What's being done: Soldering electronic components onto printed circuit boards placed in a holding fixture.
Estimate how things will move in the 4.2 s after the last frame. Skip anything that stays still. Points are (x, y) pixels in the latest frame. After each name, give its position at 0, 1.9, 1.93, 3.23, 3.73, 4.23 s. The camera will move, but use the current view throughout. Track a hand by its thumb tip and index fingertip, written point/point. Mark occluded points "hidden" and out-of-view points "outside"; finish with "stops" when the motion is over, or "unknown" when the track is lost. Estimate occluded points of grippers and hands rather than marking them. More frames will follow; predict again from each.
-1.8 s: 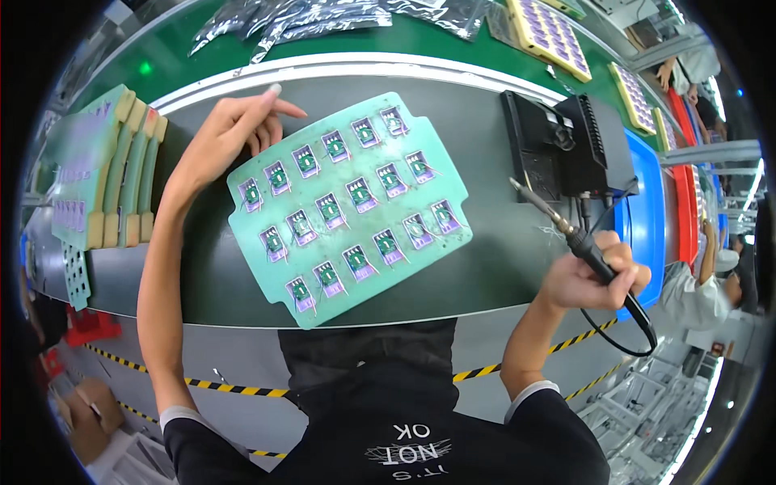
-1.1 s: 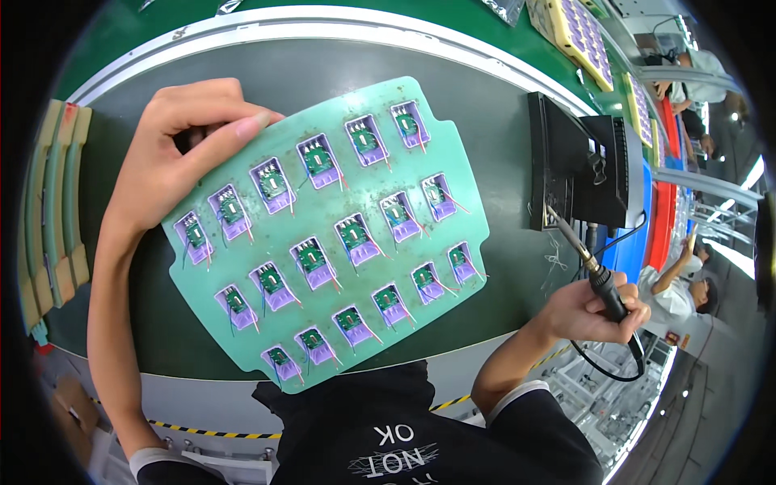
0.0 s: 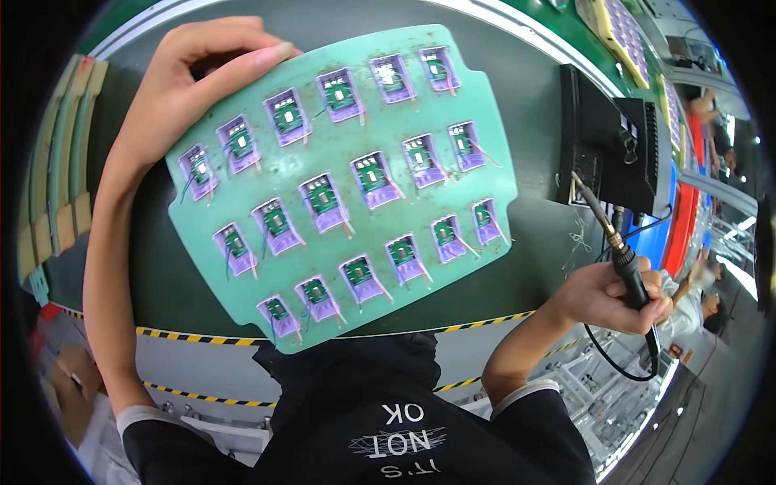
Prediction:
black soldering iron: (626, 264) (626, 255) (626, 255) (331, 333) (310, 335) (328, 328)
green fixture cover plate with windows: (346, 188) (326, 210) (327, 209) (341, 229) (333, 224) (332, 210)
yellow tray of purple modules: (349, 190) (338, 207) (339, 206) (372, 234) (370, 232) (370, 219)
left hand: (277, 59)/(285, 65) (263, 57)/(274, 56) (265, 56)/(275, 56) (222, 142)/(248, 109) (224, 131)/(253, 92) (224, 117)/(259, 76)
right hand: (664, 305)/(646, 293) (668, 294)/(644, 288) (669, 293)/(645, 287) (394, 469)/(380, 388) outside/(356, 391) outside/(384, 385)

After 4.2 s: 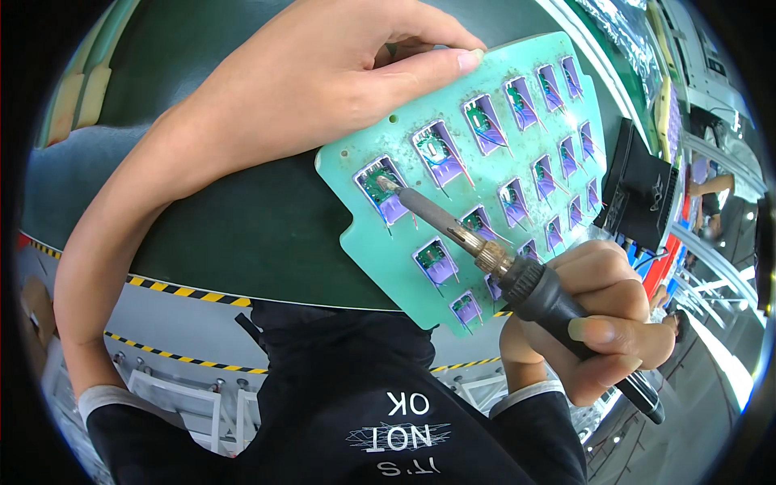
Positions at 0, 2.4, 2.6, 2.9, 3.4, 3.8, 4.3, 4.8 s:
black soldering iron: (531, 287) (509, 283) (507, 285) (551, 284) (643, 237) (583, 203) (568, 212) (566, 213)
green fixture cover plate with windows: (479, 182) (477, 179) (479, 186) (491, 167) (492, 166) (486, 162) (494, 174) (490, 176)
yellow tray of purple modules: (510, 201) (512, 195) (512, 202) (525, 182) (516, 182) (476, 203) (483, 215) (480, 217)
left hand: (482, 56)/(499, 40) (478, 44)/(497, 35) (496, 42)/(510, 34) (487, 36)/(511, 24) (465, 56)/(482, 51) (464, 51)/(478, 49) (473, 65)/(487, 56) (473, 65)/(487, 57)
right hand: (598, 410)/(600, 323) (573, 424)/(573, 323) (570, 413)/(571, 321) (593, 422)/(615, 325) (700, 297)/(682, 276) (661, 294)/(640, 249) (618, 280)/(619, 240) (613, 278)/(615, 238)

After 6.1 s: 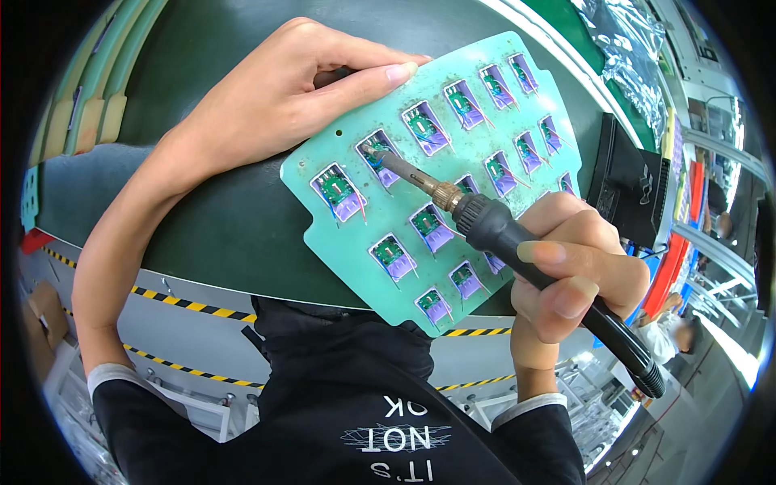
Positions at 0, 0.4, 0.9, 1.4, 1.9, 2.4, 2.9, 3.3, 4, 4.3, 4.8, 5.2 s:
black soldering iron: (483, 221) (480, 224) (518, 228) (544, 229) (588, 210) (663, 228) (641, 219) (633, 210) (629, 180) (634, 164) (644, 186) (573, 281)
green fixture cover plate with windows: (439, 182) (438, 180) (434, 181) (438, 181) (441, 180) (441, 174) (415, 170) (412, 170) (416, 161) (417, 147) (392, 143) (402, 132)
yellow tray of purple modules: (430, 226) (429, 227) (425, 227) (457, 202) (462, 198) (446, 195) (436, 170) (433, 168) (433, 156) (434, 133) (401, 130) (421, 112)
left hand: (405, 77)/(428, 64) (400, 75)/(427, 65) (398, 76)/(425, 65) (402, 73)/(418, 68) (406, 75)/(421, 67) (382, 69)/(405, 56) (330, 76)/(361, 59) (330, 77)/(362, 60) (376, 39)/(392, 32) (348, 6)/(361, 11) (190, 258)/(188, 183) (313, 215)/(289, 152)
right hand: (554, 291)/(553, 243) (548, 287)/(555, 249) (612, 311)/(593, 265) (634, 299)/(616, 273) (668, 270)/(638, 254) (710, 277)/(693, 253) (688, 264)/(670, 247) (683, 256)/(667, 243) (683, 228)/(661, 214) (694, 206)/(667, 184) (703, 253)/(674, 218) (637, 343)/(618, 311)

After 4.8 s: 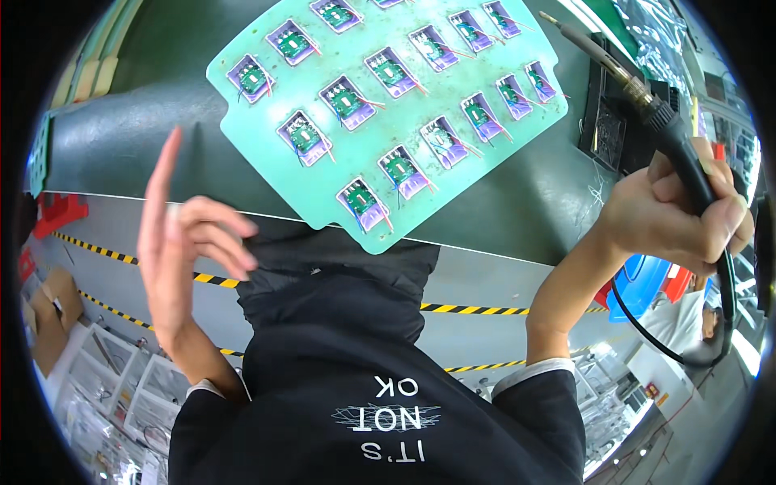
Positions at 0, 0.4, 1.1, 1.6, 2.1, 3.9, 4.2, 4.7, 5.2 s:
black soldering iron: (666, 126) (589, 230) (635, 195) (640, 211) (646, 232) (623, 217) (632, 227) (645, 267) (611, 259)
green fixture cover plate with windows: (382, 87) (392, 75) (396, 67) (381, 76) (364, 83) (378, 83) (392, 78) outside outside
yellow tray of purple modules: (390, 74) (411, 55) (413, 48) (389, 59) (385, 60) (397, 66) (411, 63) outside outside
left hand: (165, 196)/(179, 134) (283, 147)/(275, 98) (301, 126)/(320, 99) (277, 148)/(284, 106) (255, 185)/(239, 136) (204, 172)/(239, 139) (254, 116)/(285, 109) outside outside
right hand: (740, 208)/(704, 167) (670, 318)/(648, 269) (699, 260)/(679, 237) (699, 273)/(676, 242) (694, 282)/(670, 265) (667, 266)/(651, 252) (661, 269)/(651, 259) (655, 296)/(648, 281) (623, 268)/(618, 271)

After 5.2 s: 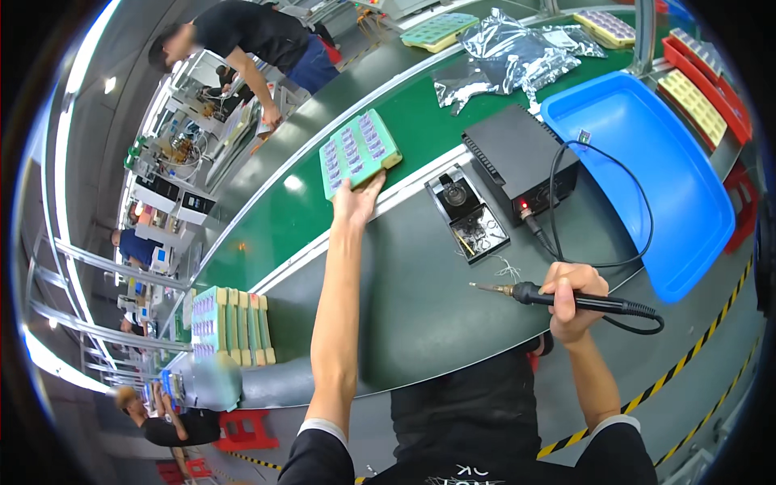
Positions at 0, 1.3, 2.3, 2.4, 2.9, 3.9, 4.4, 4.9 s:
black soldering iron: (530, 293) (514, 289) (460, 291) (468, 287) (463, 296) (495, 291) (470, 293) (474, 296)
green fixture cover plate with windows: (356, 153) (195, 304) (215, 386) (215, 386) (215, 386) (215, 386) (215, 386) hidden
green and yellow fixture with circuit boards: (207, 324) (207, 324) (207, 324) (207, 324) (210, 343) (330, 356) (340, 346) (345, 346)
left hand: (345, 176)/(364, 169) (192, 370)/(198, 354) (201, 402)/(200, 410) (194, 371)/(207, 372) (202, 374)/(204, 362) (293, 327)/(304, 303) (294, 273)/(304, 269) (301, 279)/(314, 287)
right hand: (556, 281)/(559, 287) (542, 273)/(552, 286) (482, 270)/(487, 287) (488, 268)/(493, 284) (485, 274)/(488, 289) (534, 280)/(524, 292) (493, 288)/(488, 295) (485, 292)/(485, 298)

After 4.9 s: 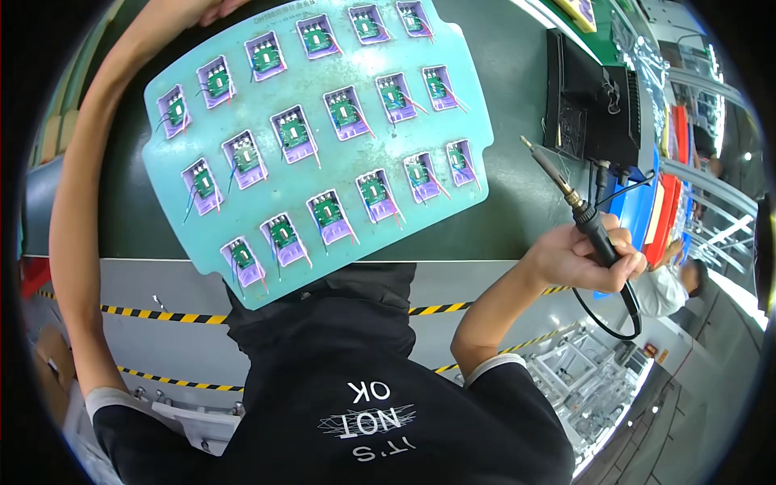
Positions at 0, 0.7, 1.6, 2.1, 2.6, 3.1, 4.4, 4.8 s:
black soldering iron: (588, 221) (575, 232) (548, 218) (556, 224) (540, 216) (569, 229) (510, 220) (528, 225)
green and yellow fixture with circuit boards: (318, 136) (366, 120) (334, 121) (361, 118) (354, 119) (354, 117) (322, 133) (344, 127)
left hand: outside outside outside outside/(373, 0) outside/(365, 0) outside outside outside
right hand: (636, 260)/(616, 249) (633, 270)/(612, 254) (607, 256)/(593, 252) (614, 262)/(599, 252) (600, 254)/(586, 246) (626, 272)/(612, 256) (583, 256)/(565, 249) (593, 268)/(583, 253)

